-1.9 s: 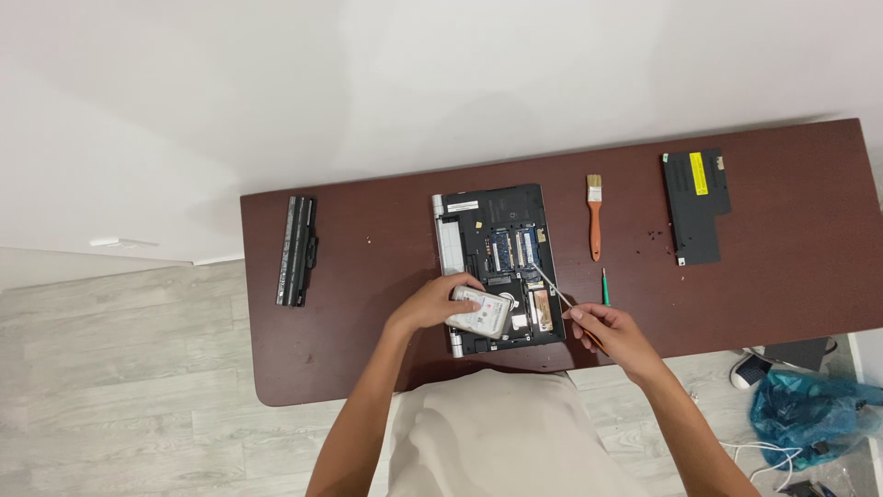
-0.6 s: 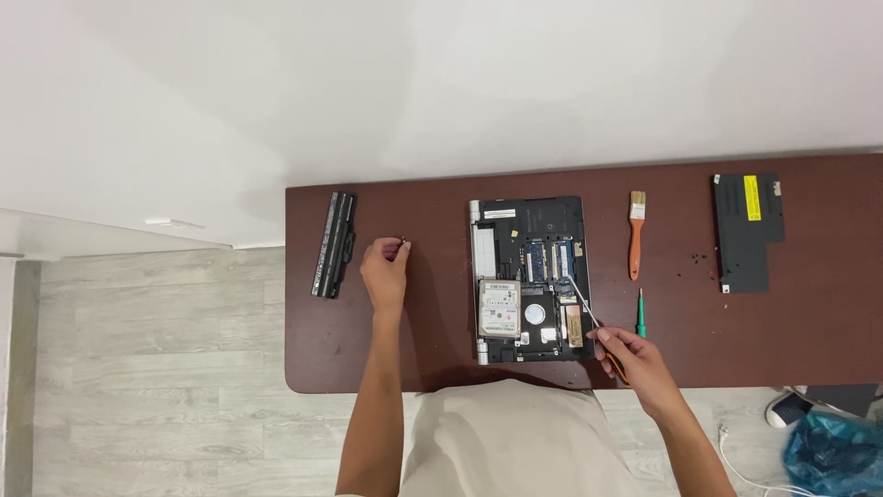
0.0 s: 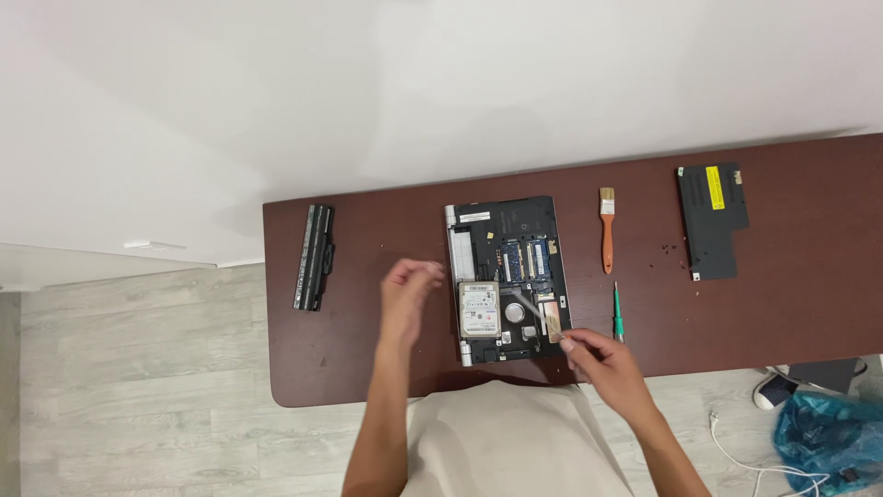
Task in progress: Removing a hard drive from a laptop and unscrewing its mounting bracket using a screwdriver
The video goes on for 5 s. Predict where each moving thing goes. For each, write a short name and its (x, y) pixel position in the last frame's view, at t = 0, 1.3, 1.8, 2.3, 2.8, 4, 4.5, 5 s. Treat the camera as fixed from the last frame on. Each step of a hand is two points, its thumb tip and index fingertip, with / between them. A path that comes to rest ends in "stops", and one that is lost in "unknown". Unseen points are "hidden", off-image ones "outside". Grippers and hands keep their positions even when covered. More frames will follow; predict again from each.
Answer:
orange and black screwdriver: (555, 329) (580, 332) (555, 329) (563, 317) (569, 310) (597, 325) (592, 326) (602, 318)
tiny silver screw: hidden (513, 306) (504, 297) (512, 276) (521, 264) (497, 297) (494, 297) (505, 294)
left hand: (436, 273)/(433, 268) (504, 306)/(508, 301) (499, 299)/(504, 289) (502, 300)/(447, 264) (497, 299)/(460, 260) (477, 307)/(472, 294) (481, 310)/(476, 296) (487, 308)/(481, 294)
right hand: (566, 342)/(556, 345) (596, 355)/(594, 329) (567, 347)/(561, 328) (575, 337)/(570, 321) (581, 332)/(575, 314) (633, 355)/(630, 328) (628, 353)/(625, 329) (637, 344)/(627, 318)

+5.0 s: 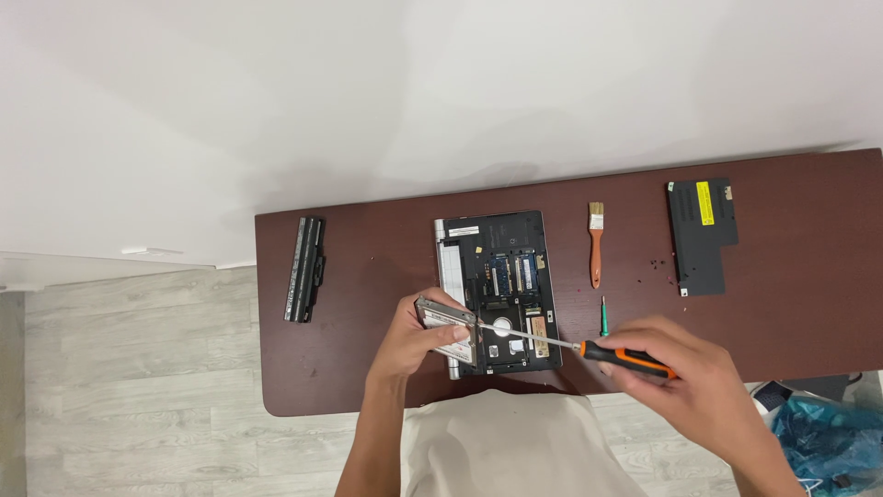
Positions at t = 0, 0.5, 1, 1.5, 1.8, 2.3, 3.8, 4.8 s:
orange and black screwdriver: (577, 347) (568, 336) (566, 334) (559, 335) (559, 326) (563, 330) (570, 337) (560, 334)
right hand: (610, 374)/(600, 347) (592, 351)/(600, 345) (595, 328)/(584, 344) (588, 336)/(582, 361) (579, 347)/(586, 324) (584, 342)/(575, 333) (581, 351)/(583, 336) (606, 326)/(578, 328)

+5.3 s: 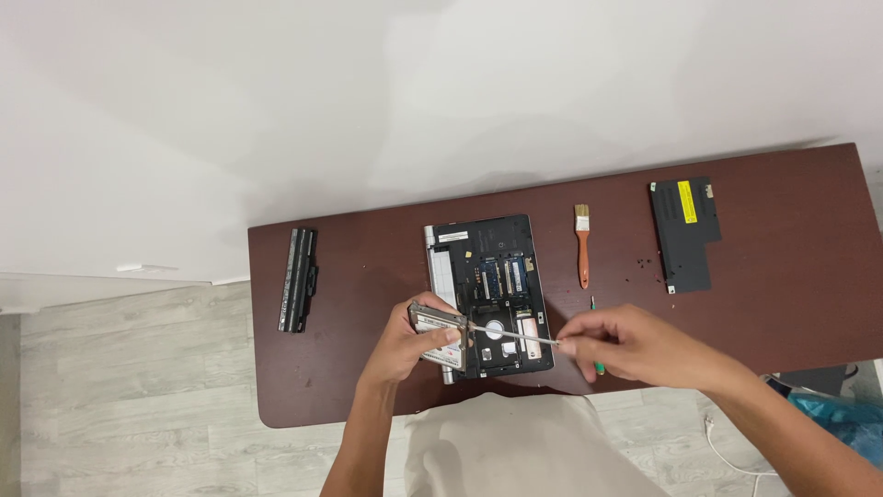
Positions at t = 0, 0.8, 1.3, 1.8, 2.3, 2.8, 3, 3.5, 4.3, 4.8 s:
silver hard drive with mounting bracket: (439, 335) (437, 329) (436, 322) (434, 324) (432, 324) (424, 323) (424, 327) (438, 309) (451, 293) (451, 293)
orange and black screwdriver: (553, 342) (549, 329) (545, 315) (543, 314) (538, 326) (537, 323) (543, 335) (564, 313) (577, 322) (543, 312)
tiny silver screw: (363, 265) (363, 265) (363, 265) (363, 265) (363, 265) (363, 265) (363, 265) (363, 265) (359, 267) (390, 272)
left hand: (461, 337)/(455, 316) (467, 328)/(461, 305) (473, 319)/(468, 299) (472, 317)/(465, 297) (463, 317)/(459, 298) (462, 318)/(457, 300) (464, 329)/(462, 309) (472, 307)/(454, 293) (366, 270)/(356, 261) (385, 263)/(389, 260)
right hand: (565, 348)/(561, 362) (559, 331)/(569, 348) (560, 335)/(561, 316) (558, 321)/(560, 326) (543, 323)/(570, 356) (547, 331)/(543, 326) (548, 328)/(550, 346) (562, 303)/(554, 315) (581, 314)/(564, 323) (546, 338)/(540, 301)

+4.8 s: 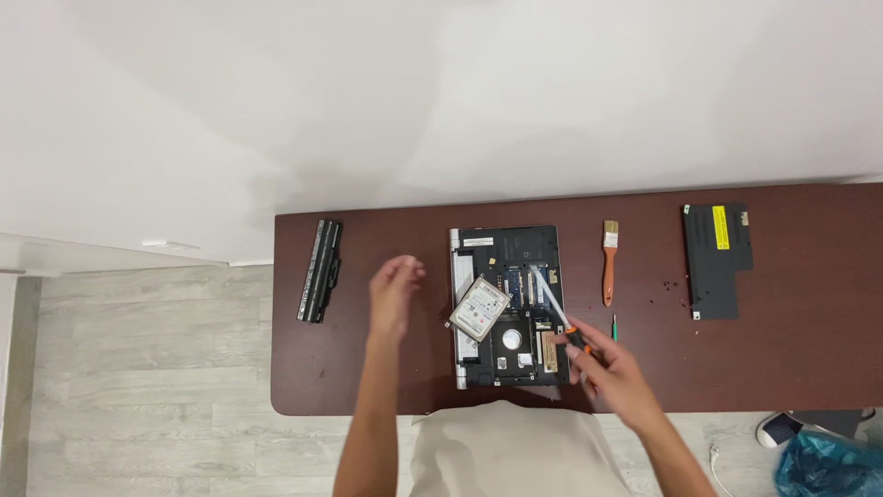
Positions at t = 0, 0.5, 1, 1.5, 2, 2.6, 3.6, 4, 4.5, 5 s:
silver hard drive with mounting bracket: (479, 308) (479, 308) (479, 308) (479, 308) (479, 308) (484, 306) (456, 287) (467, 318) (460, 329) (452, 316)
orange and black screwdriver: (568, 327) (536, 332) (538, 332) (535, 330) (533, 330) (551, 325) (579, 347) (577, 375) (593, 393) (588, 390)
tiny silver screw: (420, 274) (471, 287) (479, 284) (481, 282) (478, 280) (502, 275) (512, 304) (497, 337) (499, 361) (491, 358)
left hand: (412, 262)/(416, 260) (462, 283)/(468, 280) (474, 286)/(478, 282) (473, 285)/(480, 280) (474, 286)/(481, 279) (487, 324)/(461, 295) (453, 302)/(457, 292) (461, 357)/(466, 313) (466, 366)/(455, 329) (455, 355)/(454, 319)
right hand: (570, 353)/(566, 315) (547, 355)/(546, 338) (547, 354)/(548, 337) (542, 351)/(543, 333) (540, 351)/(541, 334) (556, 348)/(556, 332) (594, 372)/(591, 350) (591, 399)/(587, 370) (614, 418)/(614, 389) (612, 419)/(610, 388)

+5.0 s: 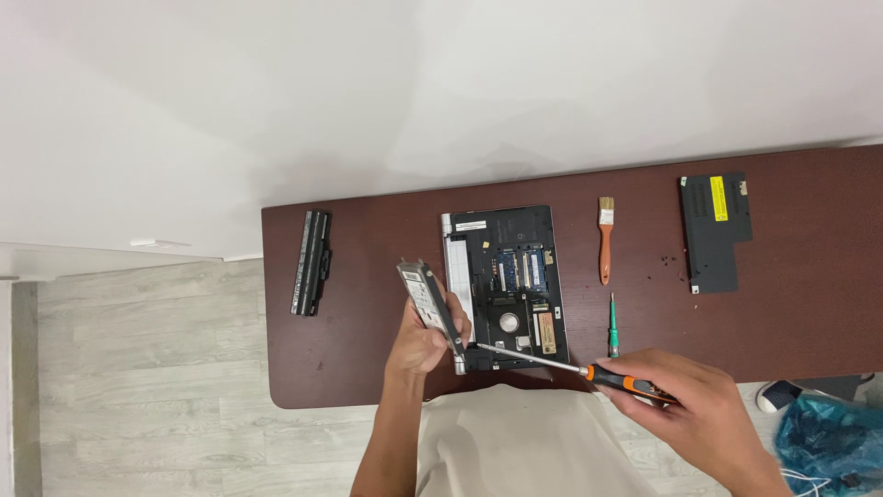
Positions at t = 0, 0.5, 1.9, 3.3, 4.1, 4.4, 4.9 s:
silver hard drive with mounting bracket: (432, 305) (433, 306) (434, 307) (447, 318) (456, 309) (459, 309) (462, 303)
orange and black screwdriver: (581, 370) (577, 372) (576, 365) (582, 355) (576, 347) stops
left hand: (445, 342)/(443, 305) (459, 342)/(455, 318) (472, 342)/(454, 310) (484, 351)/(464, 313) (487, 337)/(477, 306) (487, 338)/(477, 307) (489, 330)/(487, 304)
right hand: (607, 399)/(604, 367) (604, 400)/(601, 366) (608, 393)/(601, 359) (600, 386)/(597, 352) (586, 379)/(599, 357) (587, 361)/(574, 348) (583, 363)/(608, 354)

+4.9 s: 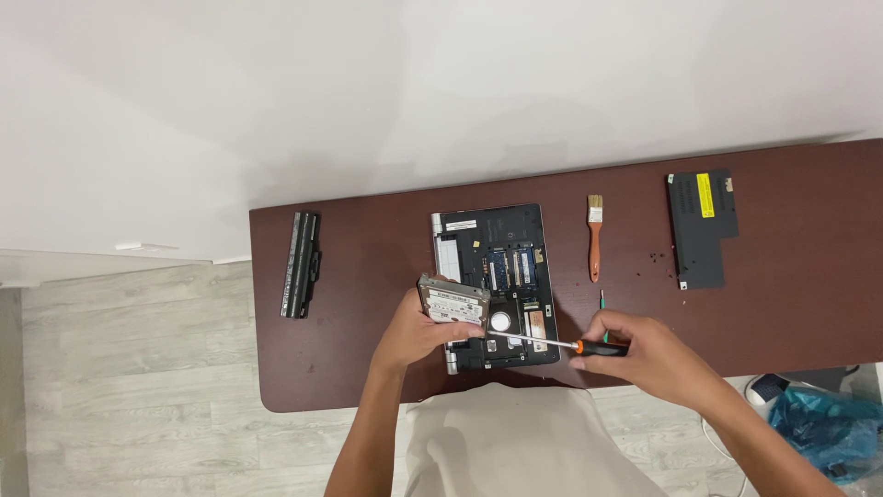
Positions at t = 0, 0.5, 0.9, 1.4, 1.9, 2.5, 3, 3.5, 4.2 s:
silver hard drive with mounting bracket: (454, 305) (453, 303) (453, 300) (456, 294) (466, 280) (471, 288) (475, 309) (461, 303) (466, 292)
orange and black screwdriver: (567, 345) (563, 342) (564, 341) (563, 340) (561, 329) (568, 338) (570, 359) (554, 358) (544, 355)
left hand: (482, 332)/(479, 306) (478, 329)/(477, 300) (477, 331)/(474, 300) (479, 326)/(472, 293) (486, 296)/(470, 278) (492, 305)/(476, 284) (499, 325)/(481, 302) (482, 322)/(467, 293) (486, 311)/(472, 286)
right hand: (575, 363)/(599, 354) (575, 360)/(592, 354) (584, 361)/(591, 344) (579, 337)/(587, 360) (568, 349)/(569, 327) (577, 342)/(578, 354) (580, 363)/(573, 371) (558, 374)/(557, 364) (547, 361)/(530, 357)

